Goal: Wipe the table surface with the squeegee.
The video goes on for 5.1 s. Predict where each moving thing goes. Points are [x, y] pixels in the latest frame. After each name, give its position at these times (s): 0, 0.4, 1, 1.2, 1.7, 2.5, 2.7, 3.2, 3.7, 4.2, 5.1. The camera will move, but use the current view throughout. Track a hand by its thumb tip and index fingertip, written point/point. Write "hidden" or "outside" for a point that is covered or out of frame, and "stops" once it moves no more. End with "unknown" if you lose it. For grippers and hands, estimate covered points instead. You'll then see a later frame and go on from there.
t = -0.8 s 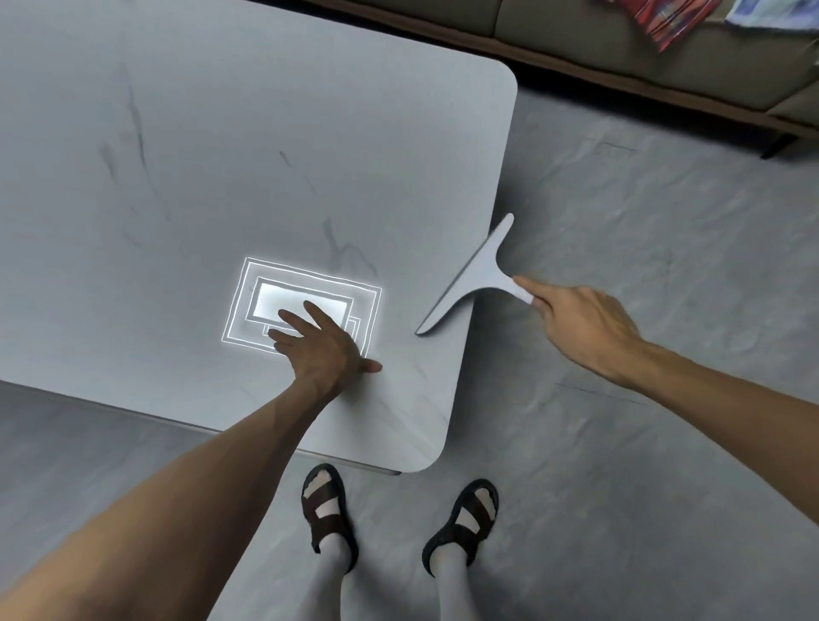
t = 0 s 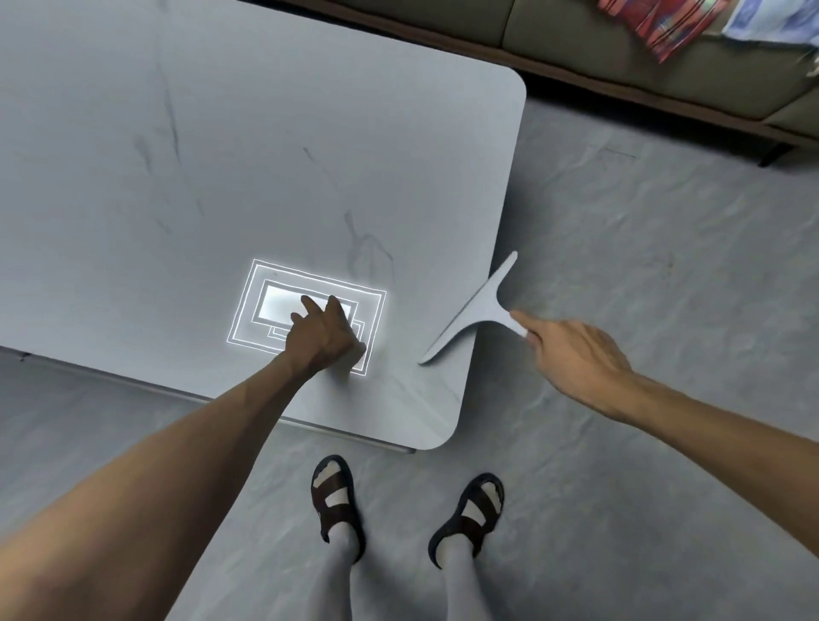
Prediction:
white squeegee: [485, 305] [428, 224] [230, 295] [300, 335] [500, 332] [308, 269] [433, 271] [502, 214] [274, 343] [491, 290] [268, 311]
left hand: [351, 339]/[332, 312] [272, 345]/[267, 346] [190, 361]/[172, 346] [236, 353]/[230, 343] [340, 357]/[333, 351] [266, 334]/[254, 325] [341, 351]/[336, 333] [366, 353]/[373, 350] [217, 384]/[217, 362] [311, 374]/[310, 363] [226, 382]/[212, 360]
right hand: [539, 334]/[514, 316] [451, 245]/[440, 223] [283, 313]/[259, 294] [359, 344]/[336, 328] [552, 329]/[542, 324] [360, 257]/[356, 257] [490, 283]/[484, 287] [538, 248]/[532, 256] [350, 349]/[327, 341] [552, 316]/[544, 306] [348, 318]/[321, 301]

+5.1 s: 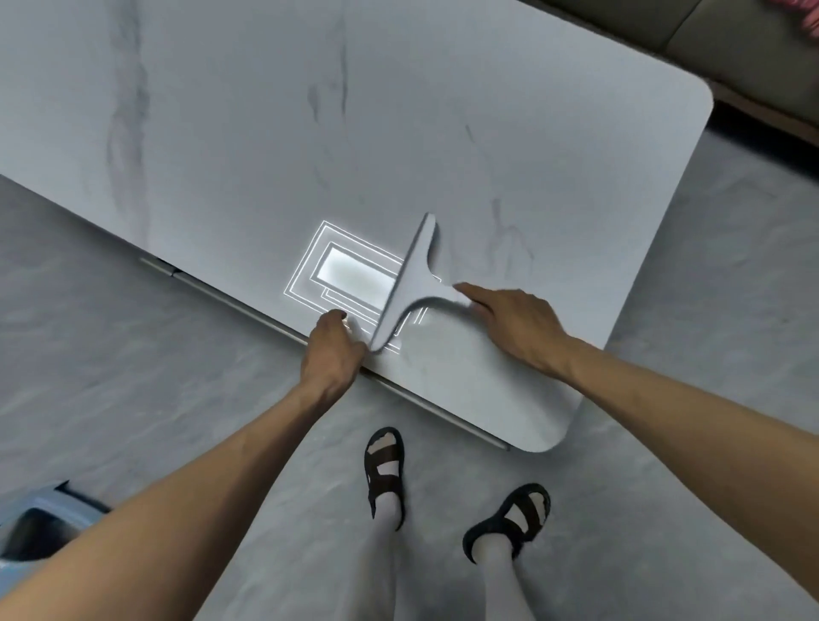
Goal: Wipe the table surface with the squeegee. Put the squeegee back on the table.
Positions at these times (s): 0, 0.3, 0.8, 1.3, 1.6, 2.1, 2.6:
white squeegee: [417, 283] [597, 342] [676, 311] hidden hidden hidden hidden
left hand: [360, 340]/[347, 316] [460, 371]/[455, 348] [475, 362]/[465, 345] unknown
right hand: [496, 307]/[469, 284] [675, 373]/[648, 349] [724, 371]/[698, 380] unknown

